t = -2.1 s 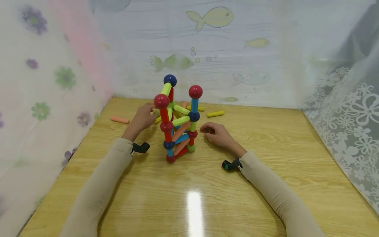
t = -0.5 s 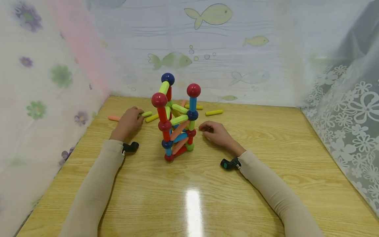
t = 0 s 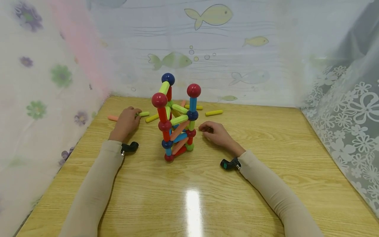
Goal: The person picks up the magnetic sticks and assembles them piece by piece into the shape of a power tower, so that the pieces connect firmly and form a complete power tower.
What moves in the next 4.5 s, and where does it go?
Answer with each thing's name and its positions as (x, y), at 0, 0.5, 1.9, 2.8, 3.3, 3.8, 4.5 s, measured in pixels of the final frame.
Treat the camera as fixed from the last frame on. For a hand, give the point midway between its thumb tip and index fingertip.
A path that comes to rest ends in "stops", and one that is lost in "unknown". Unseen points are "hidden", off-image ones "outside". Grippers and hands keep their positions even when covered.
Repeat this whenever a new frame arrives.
magnetic stick and ball tower: (176, 123) (176, 123) (176, 123) (177, 124) (177, 123) (156, 123) (147, 126)
short lime green magnetic stick: (143, 114) (141, 113) (166, 79) (178, 95) (176, 96) (149, 98) (128, 97)
left hand: (139, 114) (138, 112) (159, 84) (171, 98) (164, 99) (145, 100) (136, 126)
right hand: (199, 130) (199, 131) (201, 110) (196, 98) (193, 104) (199, 101) (178, 125)

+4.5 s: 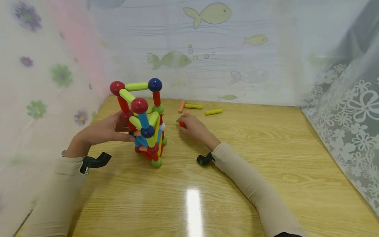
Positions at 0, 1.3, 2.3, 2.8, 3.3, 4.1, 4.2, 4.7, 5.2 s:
magnetic stick and ball tower: (146, 125) (178, 125) (178, 124) (178, 125) (175, 119) stops
short lime green magnetic stick: (127, 96) (167, 90) (165, 91) (165, 92) (167, 88) (168, 89) (169, 89) (168, 94) (170, 95)
short red magnetic stick: (182, 124) (182, 95) (182, 97) (183, 97) (186, 88) (186, 88) (186, 87) (180, 86) (179, 86)
long yellow magnetic stick: (213, 112) (213, 112) (213, 112) (211, 98) (195, 96) (187, 98) (187, 97) (179, 101) (180, 103)
left hand: (135, 125) (171, 123) (168, 124) (170, 131) (171, 130) (171, 131) (172, 131) (163, 131) (165, 133)
right hand: (177, 125) (181, 95) (209, 100) (210, 99) (194, 100) (182, 104) (185, 101) (190, 109) (190, 121)

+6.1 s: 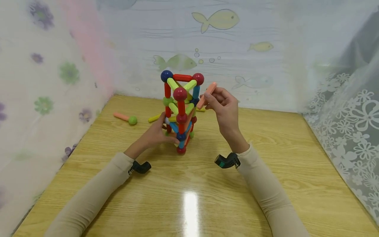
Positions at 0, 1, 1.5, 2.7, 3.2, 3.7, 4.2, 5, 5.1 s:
magnetic stick and ball tower: (181, 115) (182, 115) (183, 115) (176, 117) (174, 121) (173, 126) (176, 126) (180, 121) (180, 121)
short lime green magnetic stick: (189, 86) (192, 86) (193, 85) (185, 86) (179, 88) (174, 91) (177, 89) (182, 83) (182, 83)
short red magnetic stick: (182, 78) (184, 78) (184, 78) (169, 84) (162, 90) (159, 95) (164, 96) (175, 92) (176, 92)
long salmon magnetic stick: (206, 96) (197, 98) (196, 97) (185, 106) (181, 105) (177, 107) (175, 100) hidden hidden
left hand: (175, 125) (178, 127) (178, 126) (168, 135) (169, 142) (169, 144) (174, 143) (177, 139) (177, 139)
right hand: (204, 93) (192, 98) (191, 98) (196, 108) unknown

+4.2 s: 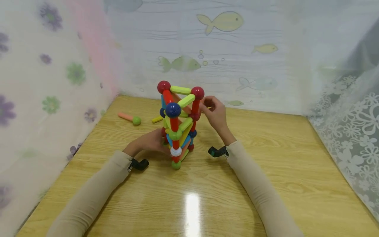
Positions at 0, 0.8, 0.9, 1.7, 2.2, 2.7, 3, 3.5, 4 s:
short lime green magnetic stick: (181, 90) (186, 84) stops
short red magnetic stick: (168, 97) (179, 93) stops
long yellow magnetic stick: (203, 110) (203, 110) (203, 110) (203, 110) (203, 110) (204, 111) (204, 111) (204, 114) (217, 88)
long salmon magnetic stick: (126, 117) (126, 117) (126, 117) (126, 117) (126, 117) (126, 117) (125, 115) (124, 111) (123, 108)
left hand: (177, 143) (180, 140) (180, 140) (179, 141) (166, 130) (134, 116) (139, 122) (140, 123) (127, 106)
right hand: (199, 103) (198, 101) (197, 101) (196, 103) (207, 96) (201, 107) (199, 109) (202, 114) (213, 91)

